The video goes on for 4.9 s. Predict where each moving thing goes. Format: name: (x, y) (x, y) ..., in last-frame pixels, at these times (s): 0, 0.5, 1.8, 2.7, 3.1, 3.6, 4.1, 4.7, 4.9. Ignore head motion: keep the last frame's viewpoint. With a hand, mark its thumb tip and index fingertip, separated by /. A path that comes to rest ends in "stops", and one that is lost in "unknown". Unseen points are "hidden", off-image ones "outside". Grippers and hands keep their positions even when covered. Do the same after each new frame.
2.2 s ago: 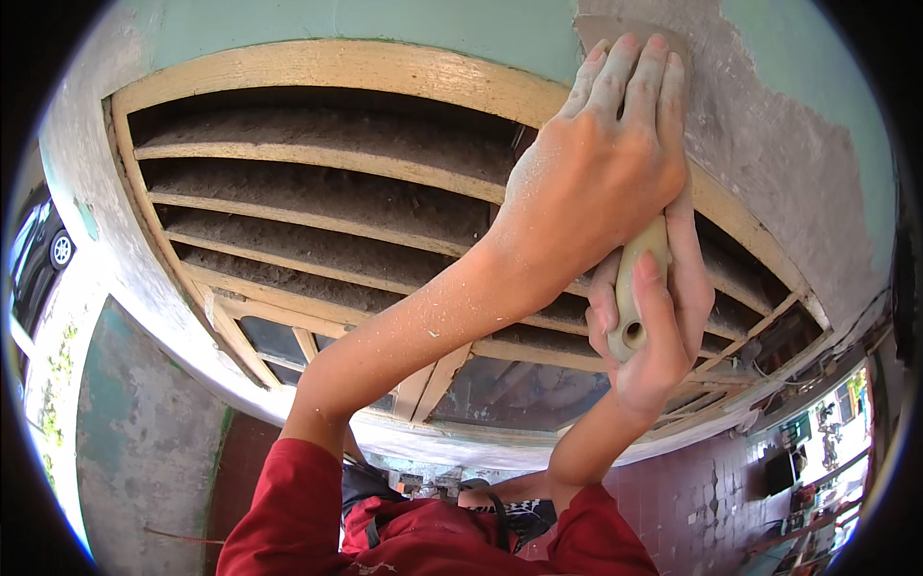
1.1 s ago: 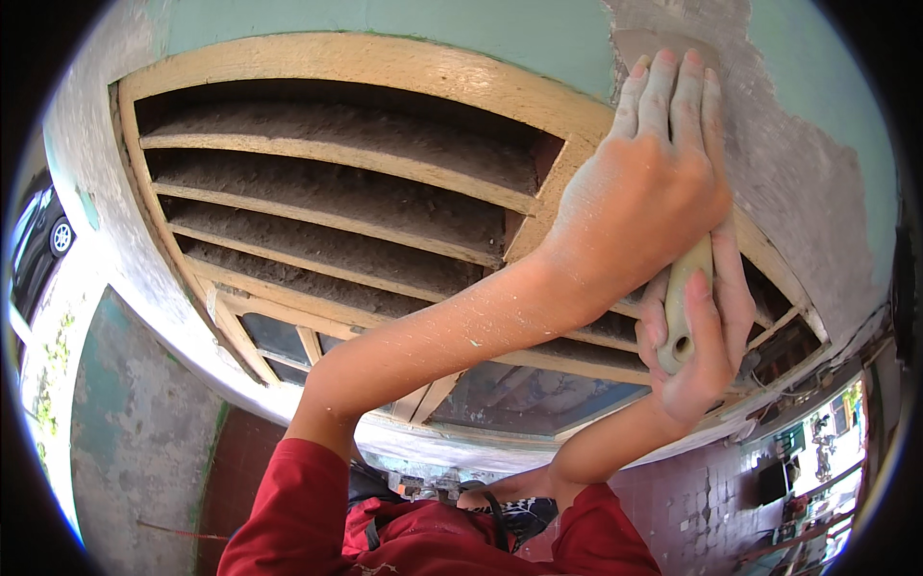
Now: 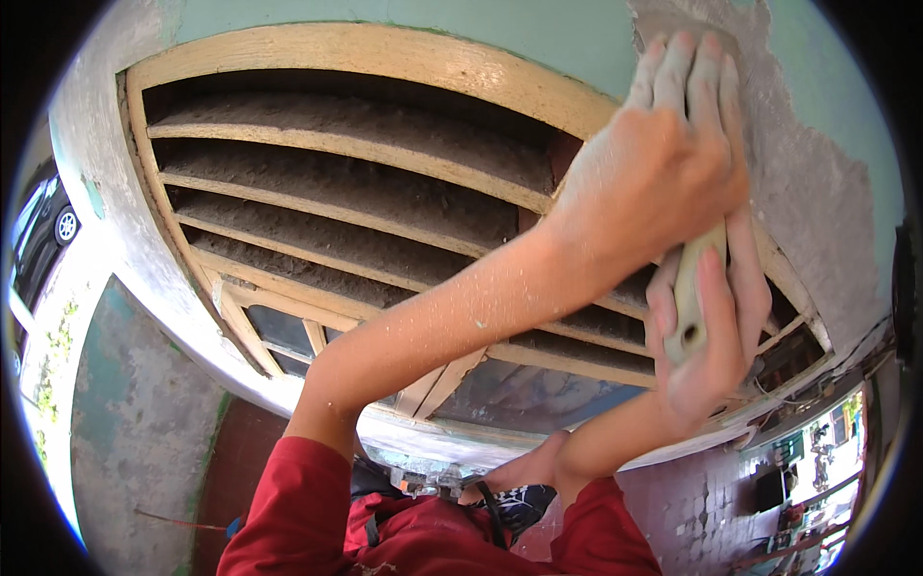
metal paint scraper with wooden handle: (699, 184) (706, 190) (670, 273) (660, 238) (649, 214) (664, 236) (661, 235) (666, 225) (670, 231)
left hand: (707, 148)/(709, 57) (706, 143)/(711, 57) (500, 455)/(518, 436) (452, 490)/(454, 463) stops
right hand: (714, 247)/(704, 177) (725, 252)/(715, 173) (661, 346)/(678, 282) (651, 305)/(673, 247) (636, 291)/(664, 231) (646, 305)/(677, 251) (644, 307)/(675, 252) (648, 298)/(678, 243) (654, 303)/(684, 247)

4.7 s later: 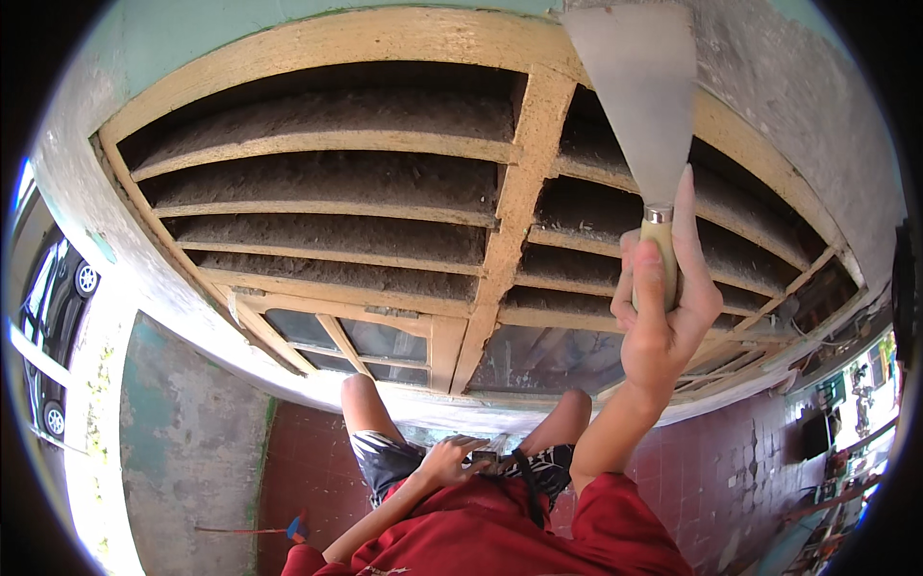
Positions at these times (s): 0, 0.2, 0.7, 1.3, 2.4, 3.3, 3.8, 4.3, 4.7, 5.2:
right hand: (645, 242)/(673, 174) (653, 247)/(682, 179) (663, 241)/(687, 174) (661, 240)/(684, 173) (664, 240)/(684, 178) (661, 230)/(679, 170) (654, 221)/(672, 156) (651, 229)/(671, 163) (651, 236)/(672, 166) (642, 241)/(669, 180)

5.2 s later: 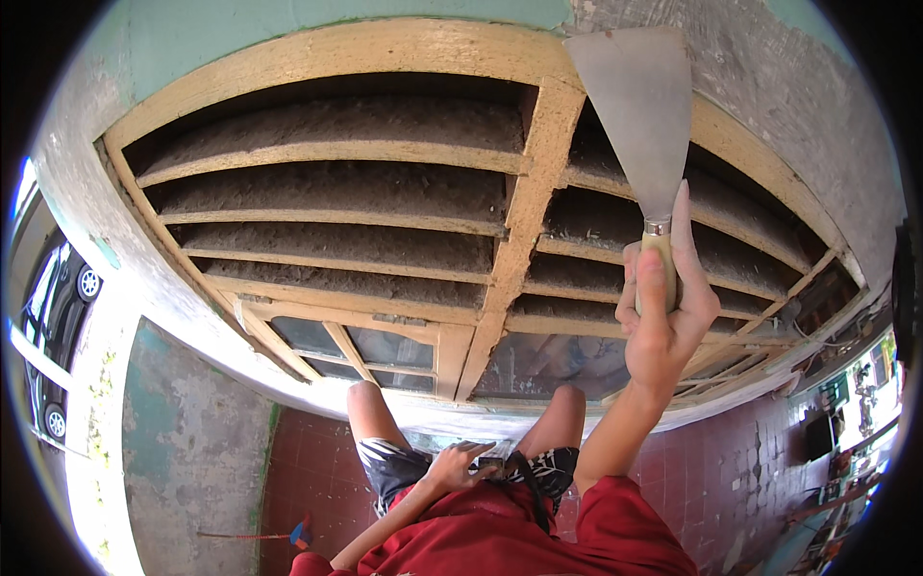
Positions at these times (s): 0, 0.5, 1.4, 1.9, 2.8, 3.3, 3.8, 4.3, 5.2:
metal paint scraper with wooden handle: (652, 173) (643, 163) (643, 165) (632, 174) (611, 171) (614, 173) (599, 174) (610, 144) (624, 168)
right hand: (648, 248)/(673, 188) (635, 243)/(663, 179) (634, 245)/(661, 183) (624, 252)/(650, 185) (600, 249)/(630, 180) (604, 252)/(637, 181) (574, 253)/(539, 244) (590, 220)/(543, 213) (603, 247)/(565, 234)

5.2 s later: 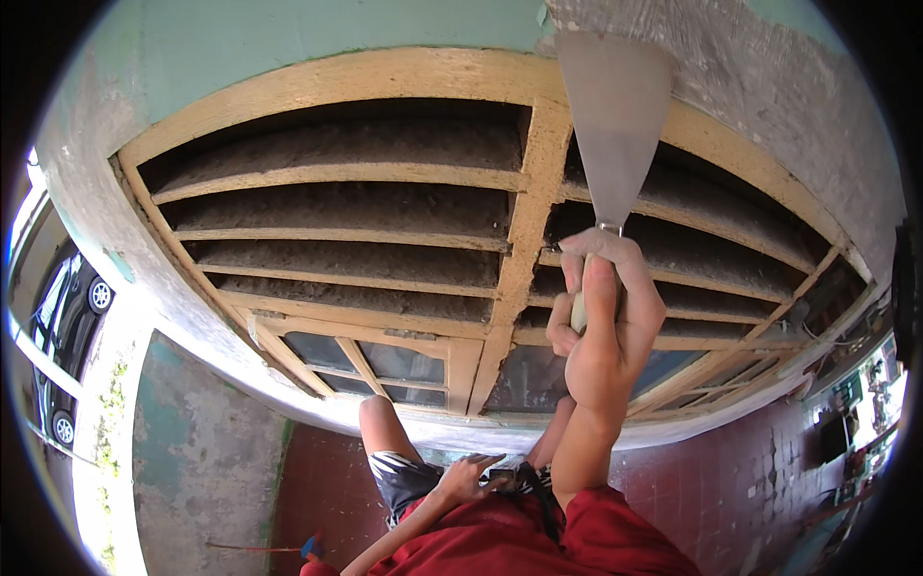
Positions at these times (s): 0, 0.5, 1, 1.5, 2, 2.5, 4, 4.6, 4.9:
metal paint scraper with wooden handle: (614, 180) (611, 183) (607, 181) (599, 188) (604, 200) (601, 203) (612, 208) (606, 202) (602, 201)
left hand: (505, 481)/(503, 453) (506, 482)/(505, 454) (508, 266)/(536, 227) (591, 180)/(640, 132) (613, 155)/(646, 106) (612, 129)/(649, 76) (633, 138)/(638, 79) (626, 131)/(633, 75) (622, 129)/(629, 74)
right hand: (598, 257)/(561, 247) (594, 262)/(558, 247) (594, 255)/(560, 241) (579, 270)/(554, 233) (537, 298)/(578, 218) (527, 332)/(534, 333) (523, 330)/(532, 341) (525, 324)/(533, 336) (528, 315)/(530, 330)

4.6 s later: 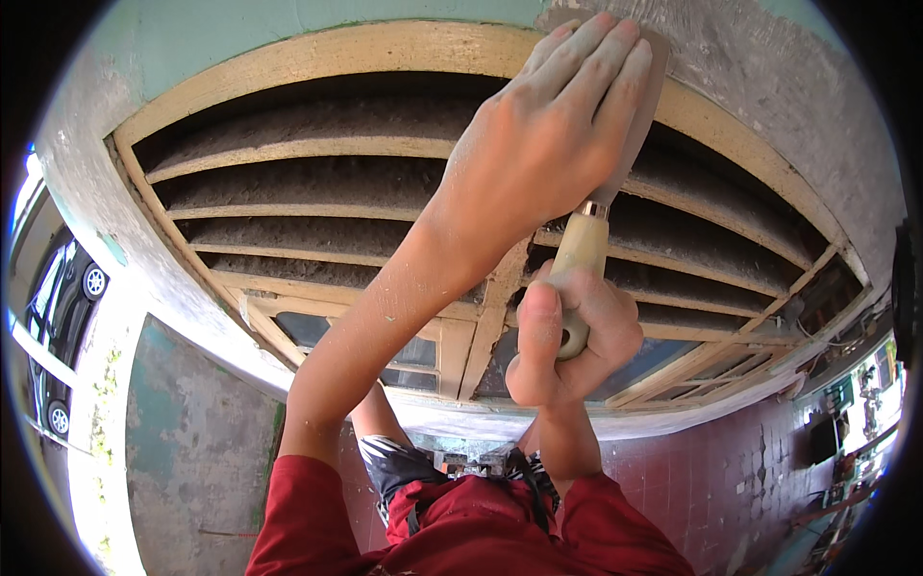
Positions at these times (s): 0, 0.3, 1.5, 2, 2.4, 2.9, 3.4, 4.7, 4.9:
metal paint scraper with wooden handle: (604, 176) (601, 175) (610, 175) (619, 151) (619, 169) (626, 163) (625, 167) (625, 182) (623, 172)
left hand: (626, 108)/(635, 53) (622, 107)/(630, 52) (628, 103)/(637, 40) (612, 64)/(630, 7) (631, 97)/(635, 30) (633, 89)/(636, 22) (594, 50)/(624, 2) (638, 108)/(640, 47) (636, 101)/(637, 41)
right hand: (519, 297)/(527, 311) (523, 288)/(525, 306) (528, 276)/(549, 308) (541, 261)/(559, 297) (564, 279)/(563, 310) (571, 268)/(569, 300) (571, 267)/(573, 308) (565, 281)/(564, 312) (556, 278)/(560, 311)

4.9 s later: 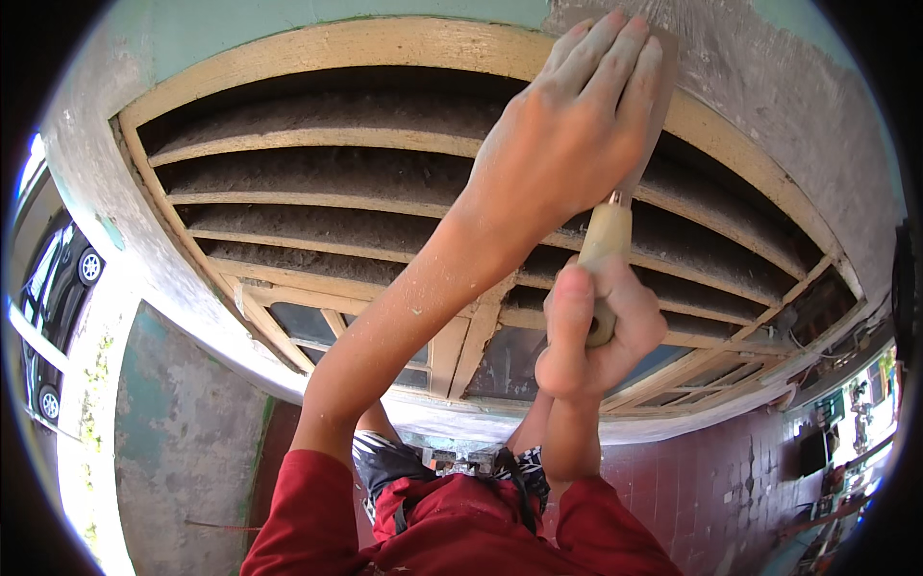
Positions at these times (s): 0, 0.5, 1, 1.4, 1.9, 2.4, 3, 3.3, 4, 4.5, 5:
metal paint scraper with wooden handle: (623, 174) (632, 183) (624, 187) (631, 179) (625, 180) (609, 174) (604, 183) (604, 179) (610, 149) (613, 137) (609, 164)
left hand: (638, 107)/(643, 50) (647, 116)/(656, 62) (643, 117)/(654, 63) (646, 113)/(658, 61) (645, 111)/(653, 57) (626, 106)/(634, 44) (624, 119)/(631, 57) (626, 114)/(633, 51) (607, 75)/(630, 17) (630, 78)/(638, 11) (627, 97)/(633, 34)
right hand: (554, 274)/(557, 307) (557, 273)/(558, 308) (567, 274)/(556, 307) (572, 268)/(558, 311) (565, 264)/(555, 307) (547, 279)/(545, 298) (522, 281)/(534, 307) (520, 282)/(531, 302) (537, 247)/(538, 277) (550, 238)/(547, 267) (551, 260)/(547, 292)

